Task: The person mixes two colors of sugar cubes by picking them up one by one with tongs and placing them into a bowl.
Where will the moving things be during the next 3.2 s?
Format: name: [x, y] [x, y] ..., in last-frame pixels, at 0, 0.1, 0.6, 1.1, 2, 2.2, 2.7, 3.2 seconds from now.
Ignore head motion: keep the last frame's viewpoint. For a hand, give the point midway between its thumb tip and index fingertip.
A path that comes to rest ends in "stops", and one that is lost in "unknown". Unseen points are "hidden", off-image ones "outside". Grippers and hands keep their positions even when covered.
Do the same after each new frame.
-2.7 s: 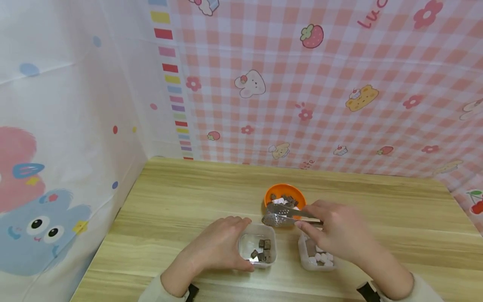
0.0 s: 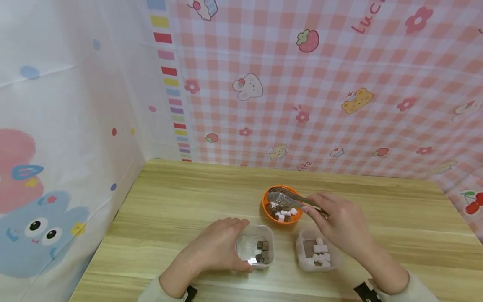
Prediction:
metal tongs: [296, 200] [298, 198] [304, 198] [315, 194] [338, 201] [338, 205] [337, 214] [338, 215]
right hand: [299, 203] [302, 200] [305, 199] [316, 197] [340, 205] [340, 208] [339, 214] [338, 219]

